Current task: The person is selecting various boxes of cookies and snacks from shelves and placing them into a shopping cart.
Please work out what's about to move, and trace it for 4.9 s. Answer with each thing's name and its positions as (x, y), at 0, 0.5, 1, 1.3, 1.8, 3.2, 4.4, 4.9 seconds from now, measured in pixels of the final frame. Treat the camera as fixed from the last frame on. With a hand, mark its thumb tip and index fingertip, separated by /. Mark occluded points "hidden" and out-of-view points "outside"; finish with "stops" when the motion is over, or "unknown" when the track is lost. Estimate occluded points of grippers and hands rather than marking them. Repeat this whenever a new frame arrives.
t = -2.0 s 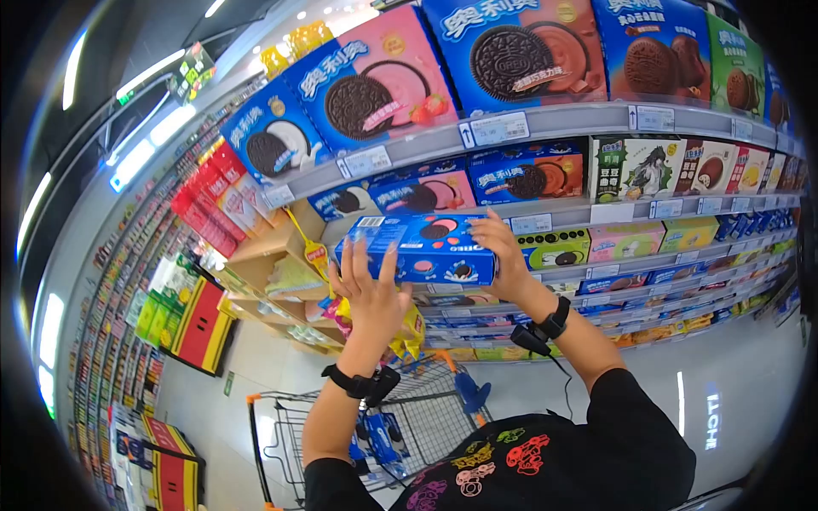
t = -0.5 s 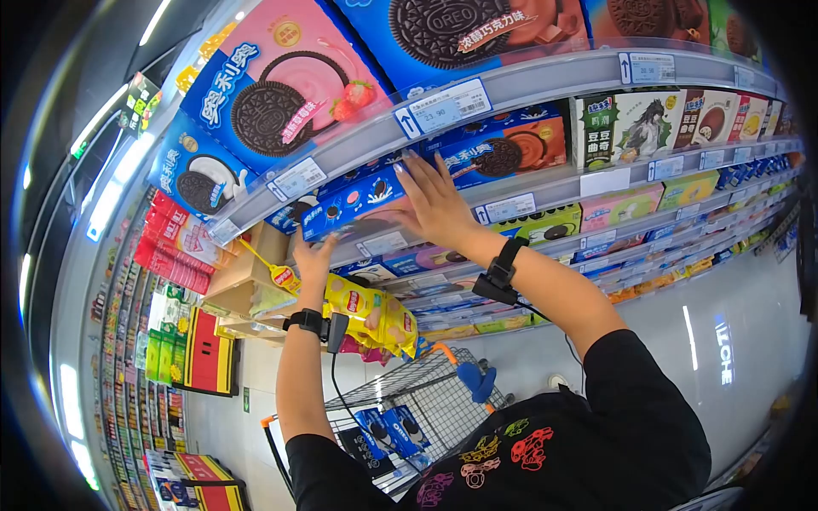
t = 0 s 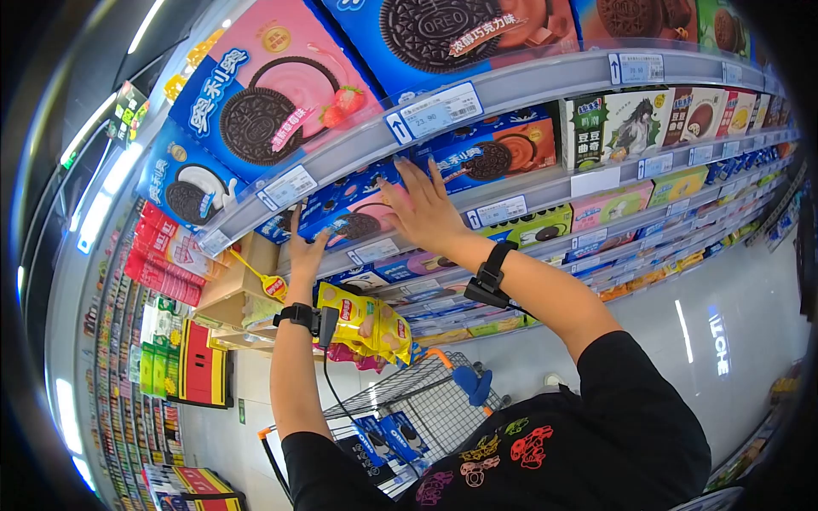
left hand: (328, 230)/(303, 206) (331, 230)/(310, 206) (333, 233)/(322, 224) (333, 233)/(321, 225) (335, 235)/(322, 222) outside (359, 484)/(374, 483) (374, 469)/(386, 468)
right hand: (392, 217)/(385, 180) (391, 220)/(391, 187) (390, 219)/(389, 186) (391, 219)/(387, 187) (392, 215)/(386, 183) outside (348, 440)/(352, 437) (352, 435)/(355, 422)

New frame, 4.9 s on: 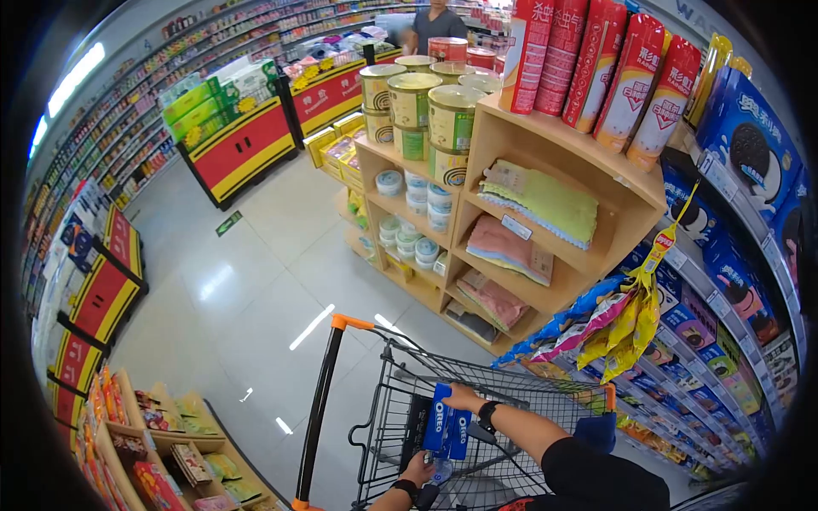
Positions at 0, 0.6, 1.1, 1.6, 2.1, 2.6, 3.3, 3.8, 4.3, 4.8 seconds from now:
blue original Oreo box: (458, 429) (451, 432) (467, 424) (565, 420) (648, 464) (624, 470) (659, 435) (665, 441) (663, 439) (676, 427)
left hand: (426, 450)/(431, 455) (424, 445)/(434, 447) (484, 476)/(460, 454) outside/(580, 489) unknown
right hand: (441, 401)/(450, 386) (436, 400)/(446, 386) (486, 413)/(493, 400) (653, 475)/(667, 454) unknown

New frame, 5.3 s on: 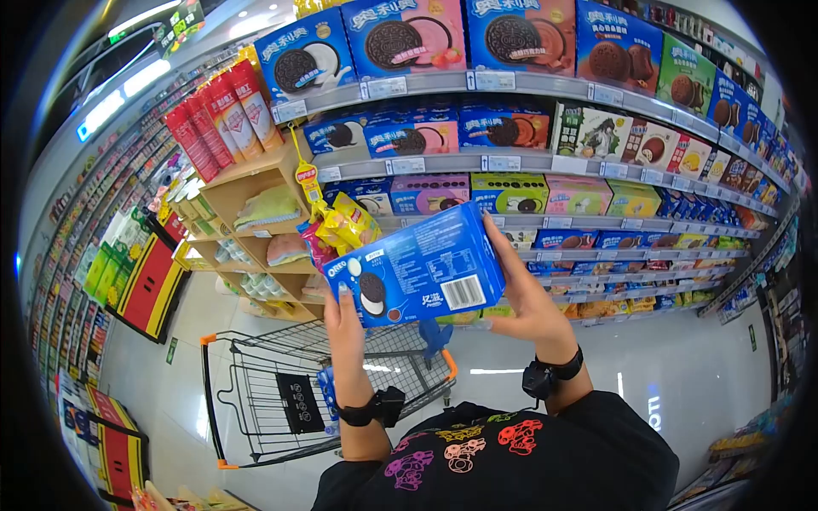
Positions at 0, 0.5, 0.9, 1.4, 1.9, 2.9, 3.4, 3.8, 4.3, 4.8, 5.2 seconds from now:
blue original Oreo box: (415, 268) (430, 246) (425, 285) (465, 300) (506, 239) (393, 185) (317, 155) (303, 155) (308, 156) (336, 156) (341, 149)
left hand: (339, 288)/(343, 277) (437, 277)/(464, 281) (438, 282)/(465, 284) (407, 301)/(433, 300) (238, 352)/(242, 221) (385, 217)/(345, 180) (318, 175)/(286, 160) (290, 175)/(274, 173) (282, 171)/(279, 168) (305, 155)/(296, 157) (316, 147)/(312, 149)
right hand: (478, 324)/(486, 223) (469, 272)/(477, 199) (469, 306)/(458, 257) (442, 314)/(430, 260) (493, 222)/(470, 229) (421, 218)/(431, 180) (348, 147)/(340, 118) (335, 147)/(321, 120) (352, 141)/(327, 119) (353, 130)/(357, 119) (353, 121)/(361, 107)

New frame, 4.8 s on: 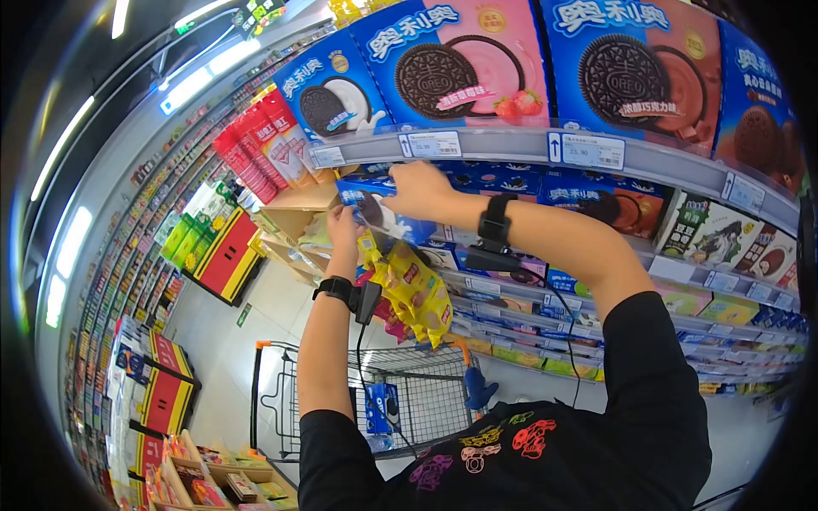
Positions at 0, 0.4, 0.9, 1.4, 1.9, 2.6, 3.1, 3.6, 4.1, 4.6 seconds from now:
blue original Oreo box: (386, 211) (392, 203) (380, 185) (377, 182) (380, 178) (393, 183) stops
left hand: (351, 206)/(344, 204) (363, 198)/(361, 196) (363, 191)/(370, 185) (356, 182)/(367, 177) (364, 171)/(373, 169) (383, 166)/(391, 167) (386, 169)/(385, 173) (363, 259)/(347, 241) (384, 445)/(377, 441) (389, 449)/(381, 448)
right hand: (390, 204)/(399, 182) (391, 188)/(407, 162) (391, 201)/(393, 155) (379, 186)/(389, 182) (394, 176)/(399, 177) (408, 178)/(413, 165) (405, 176)/(411, 162) (376, 250)/(366, 228) (428, 460)/(423, 445) (435, 462)/(428, 450)

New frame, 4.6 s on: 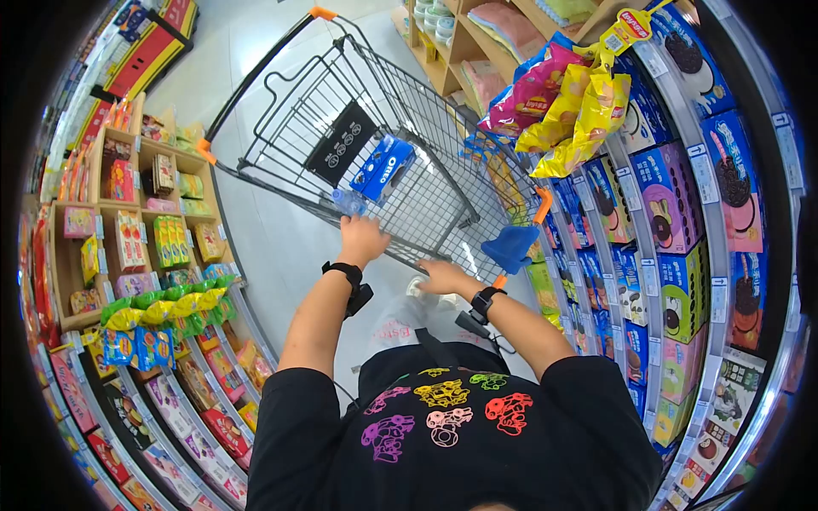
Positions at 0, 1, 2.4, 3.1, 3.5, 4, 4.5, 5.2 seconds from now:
blue original Oreo box: (385, 169) (387, 173) (430, 183) (524, 239) (559, 273) (580, 284) (593, 313) (581, 282)
left hand: (385, 236)/(373, 226) (377, 196)/(378, 200) (400, 203)/(401, 205) (295, 343)/(233, 195) (342, 456)/(213, 297) (485, 468)/(492, 265) (509, 392)/(597, 349) (546, 287)/(523, 218)
right hand: (419, 287)/(417, 265) (394, 149)/(409, 138) (443, 150)/(461, 132) (604, 462)/(721, 400) (632, 453)/(752, 378) (637, 414)/(687, 358) (661, 396)/(676, 348) (630, 405)/(685, 368)

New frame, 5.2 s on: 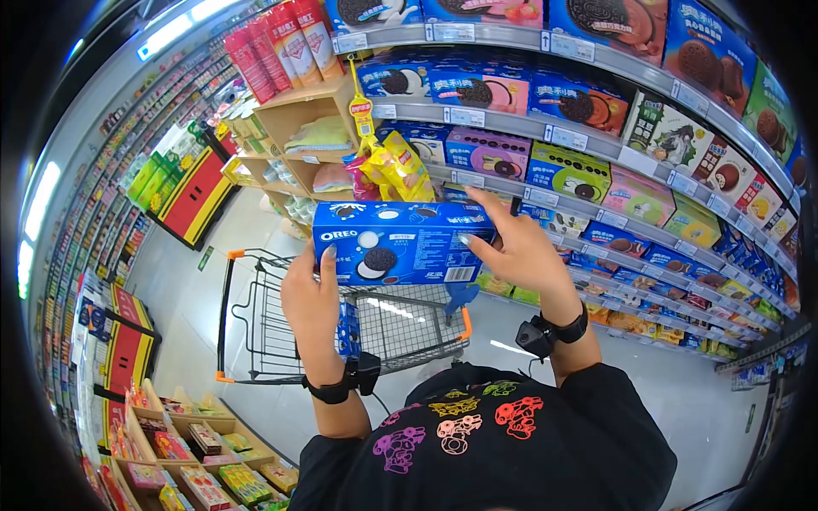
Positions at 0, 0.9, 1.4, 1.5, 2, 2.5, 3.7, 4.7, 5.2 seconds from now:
blue original Oreo box: (403, 243) (345, 192) (330, 188) (317, 190) (336, 259) (357, 140) (374, 72) (383, 76) (370, 72)
left hand: (329, 249)/(319, 243) (298, 202)/(296, 206) (308, 211)/(288, 176) (301, 216)/(273, 182) (358, 272)/(366, 253) (381, 210)/(369, 167) (428, 105)/(388, 82) (434, 106)/(400, 78) (404, 167)/(374, 142)
right hand: (471, 242)/(475, 191) (402, 200)/(431, 152) (407, 199)/(434, 163) (402, 197)/(420, 164) (387, 248)/(374, 257) (399, 165)/(408, 132) (394, 71)/(387, 57) (408, 77)/(396, 62) (398, 108)/(387, 94)

